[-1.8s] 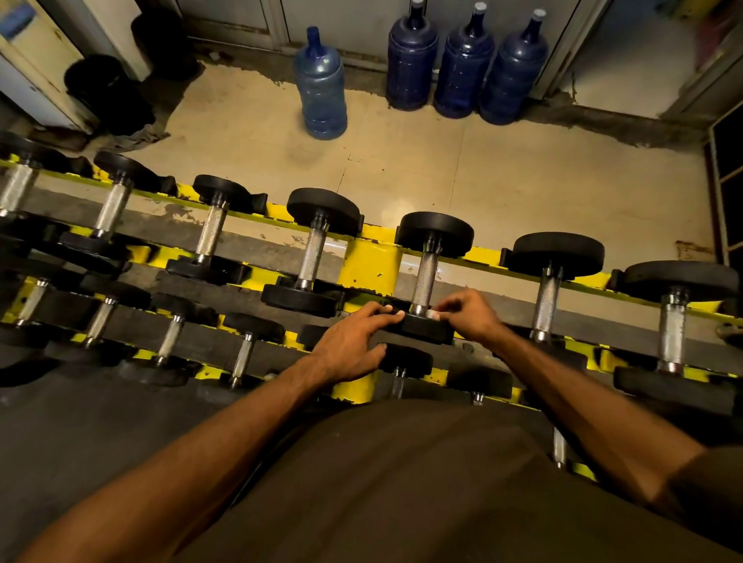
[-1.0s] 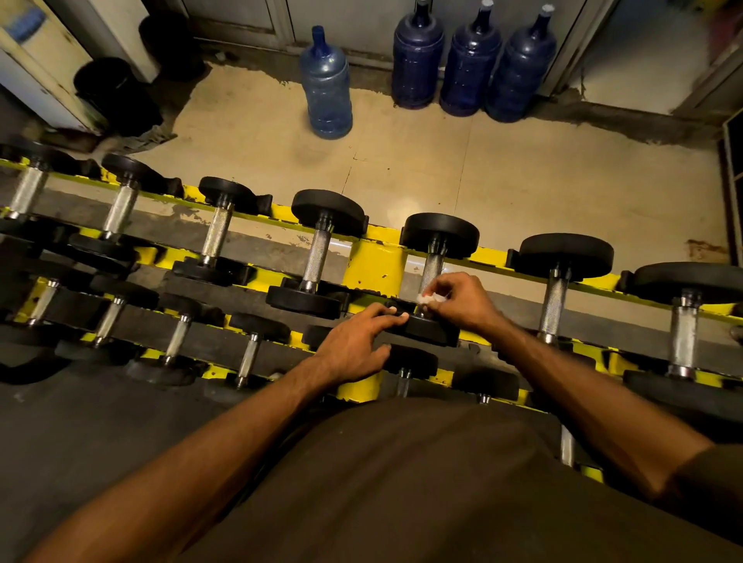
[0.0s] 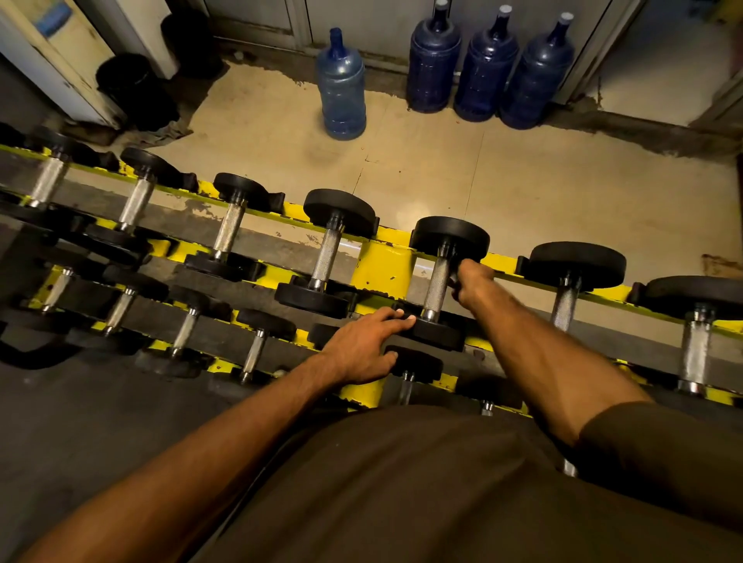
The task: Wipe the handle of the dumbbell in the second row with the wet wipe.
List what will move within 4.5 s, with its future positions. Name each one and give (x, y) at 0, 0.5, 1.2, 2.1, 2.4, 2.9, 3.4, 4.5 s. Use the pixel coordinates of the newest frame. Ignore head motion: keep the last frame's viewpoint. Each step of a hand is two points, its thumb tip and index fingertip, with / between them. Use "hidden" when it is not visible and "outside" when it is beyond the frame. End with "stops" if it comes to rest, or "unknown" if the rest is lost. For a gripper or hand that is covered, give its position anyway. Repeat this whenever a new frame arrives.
crumpled white wet wipe: (432, 271) (442, 259) hidden (448, 294) (454, 284) (454, 282) hidden (492, 355)
left hand: (397, 350)/(412, 309) (393, 342)/(412, 311) (397, 349)/(414, 310) (397, 345)/(413, 310) (397, 344)/(413, 310) (395, 343)/(414, 310) (398, 346)/(414, 311) (489, 366)/(492, 339)
right hand: (458, 267)/(457, 265) (445, 256)/(448, 252) (423, 279)/(430, 277) (448, 287)/(443, 280) (450, 291)/(445, 270) (451, 288)/(447, 274) (430, 274)/(425, 271) (504, 349)/(491, 340)

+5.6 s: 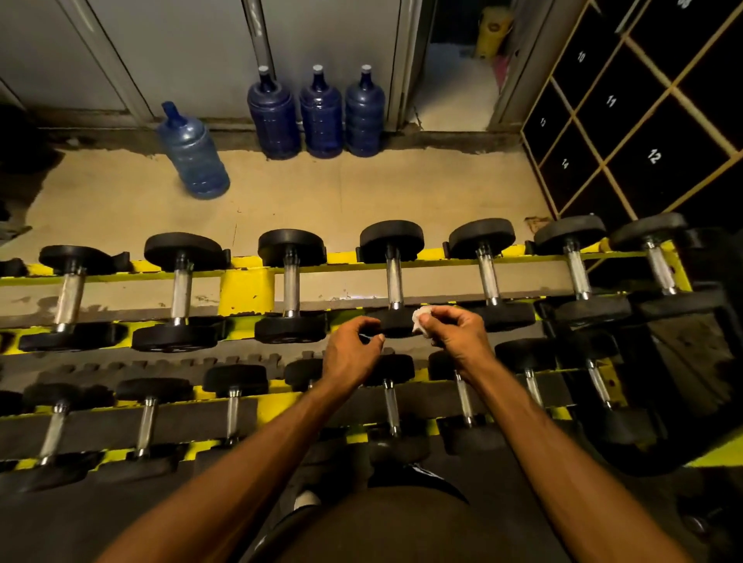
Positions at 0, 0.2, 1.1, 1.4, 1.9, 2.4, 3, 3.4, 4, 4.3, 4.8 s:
crumpled white wet wipe: (421, 319) (423, 291) (408, 299) (404, 302) (409, 305) (408, 304) (397, 293) (390, 285) (388, 286) (386, 286) (404, 293)
left hand: (382, 335)/(378, 317) (390, 320)/(373, 307) (408, 316)/(381, 314) (406, 316)/(379, 313) (393, 323)/(382, 311) (384, 330)/(385, 314) (376, 339)/(382, 316) (377, 341)/(381, 316) (382, 334)/(380, 318) (381, 334)/(378, 317) (379, 340)/(377, 318)
right hand: (421, 318)/(423, 310) (422, 297)/(425, 287) (381, 298)/(384, 297) (404, 302)/(408, 302) (418, 304)/(411, 307) (413, 306)/(413, 308) (369, 299)/(371, 299) (395, 283)/(391, 278) (382, 283)/(383, 278) (387, 284)/(387, 284) (404, 293)/(406, 288)

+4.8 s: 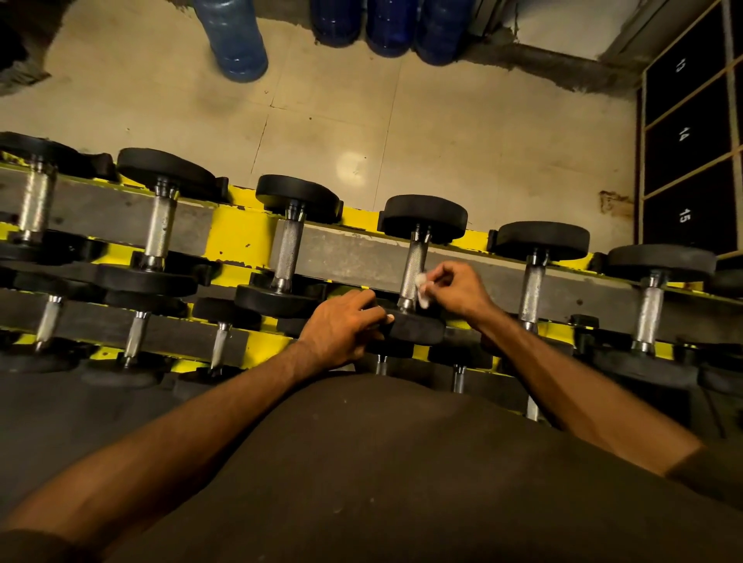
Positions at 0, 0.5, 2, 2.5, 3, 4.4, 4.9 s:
crumpled white wet wipe: (421, 289) (406, 294) (420, 292) (434, 263) hidden (429, 268) (434, 261)
right hand: (421, 289)/(425, 284) (408, 293)/(412, 291) (424, 291)/(426, 290) (430, 248)/(424, 247) (417, 240)/(418, 237) (432, 268)/(425, 253) (438, 255)/(438, 243)

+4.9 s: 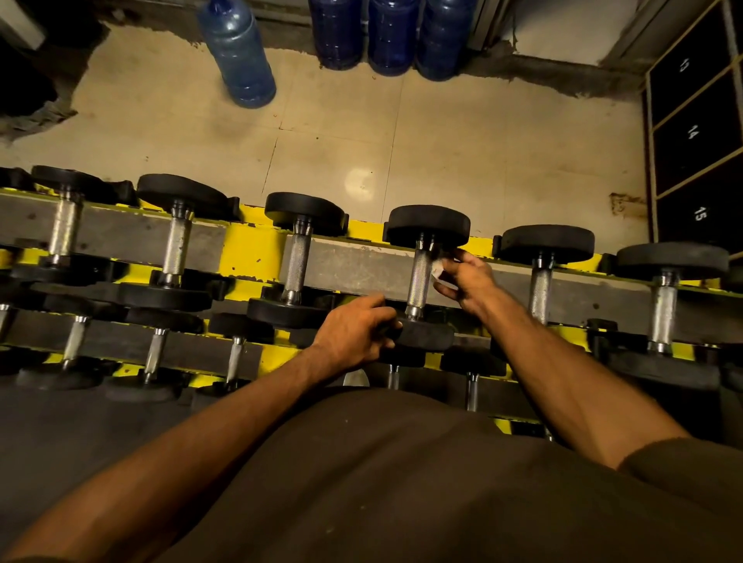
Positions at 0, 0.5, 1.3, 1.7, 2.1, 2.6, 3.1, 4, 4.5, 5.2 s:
crumpled white wet wipe: (439, 269) (435, 271) (444, 287) (433, 289) (435, 266) (433, 298) hidden hidden (428, 306) (431, 293)
right hand: (443, 263)/(442, 251) (436, 266)/(435, 262) (446, 283)/(447, 282) (434, 286)/(430, 282) (436, 264)/(436, 256) (431, 296)/(426, 292) (406, 275)/(407, 266) (395, 299)/(400, 297) (433, 308)/(432, 302) (434, 295)/(429, 290)

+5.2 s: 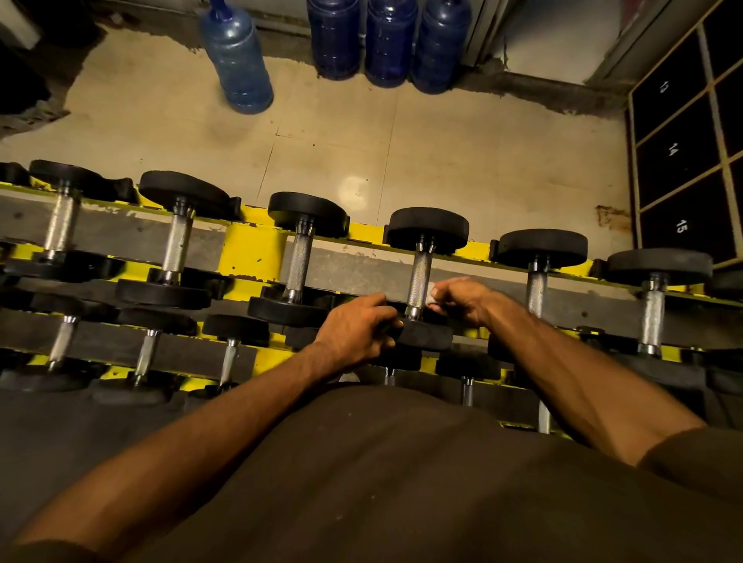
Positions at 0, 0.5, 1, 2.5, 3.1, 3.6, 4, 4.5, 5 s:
crumpled white wet wipe: (431, 295) (425, 282) hidden (435, 274) (439, 261) hidden hidden hidden (432, 287)
right hand: (434, 297)/(429, 292) (427, 285)/(426, 277) (399, 291)/(405, 285) (436, 267)/(431, 256) (427, 257)/(441, 248) (400, 285)/(400, 269) (401, 293)/(406, 287) (402, 292)/(404, 280) (428, 275)/(423, 264)

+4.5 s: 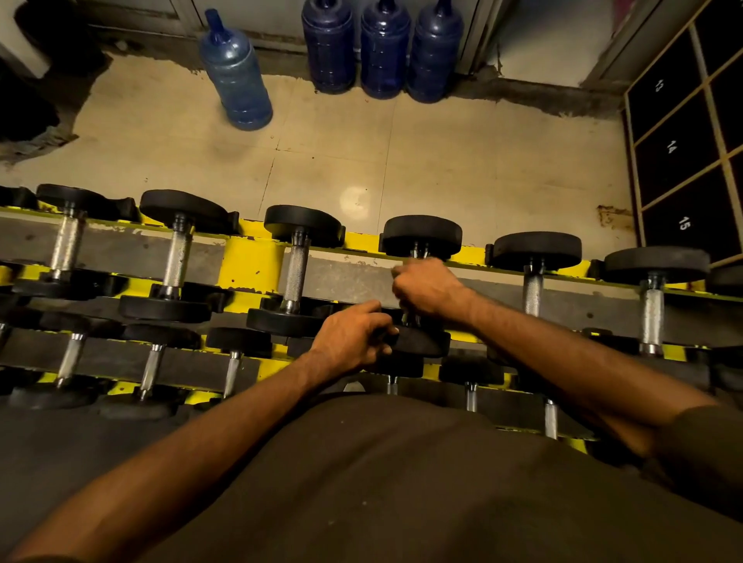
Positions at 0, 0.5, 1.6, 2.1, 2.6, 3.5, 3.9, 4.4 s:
crumpled white wet wipe: hidden (429, 293) (412, 316) (511, 331) (570, 333) (530, 338) stops
left hand: (391, 345)/(391, 328) (392, 346)/(392, 329) (394, 348)/(391, 331) (474, 356)/(473, 340) (550, 385)/(538, 355) (522, 381)/(528, 347) (512, 382)/(531, 346) (514, 380)/(529, 345)
right hand: (399, 299)/(400, 287) (425, 281)/(419, 270) (421, 314)/(413, 306) (510, 329)/(502, 323) (575, 330)/(569, 319) (536, 334)/(528, 329) (521, 335)/(518, 332) (536, 332)/(546, 325)

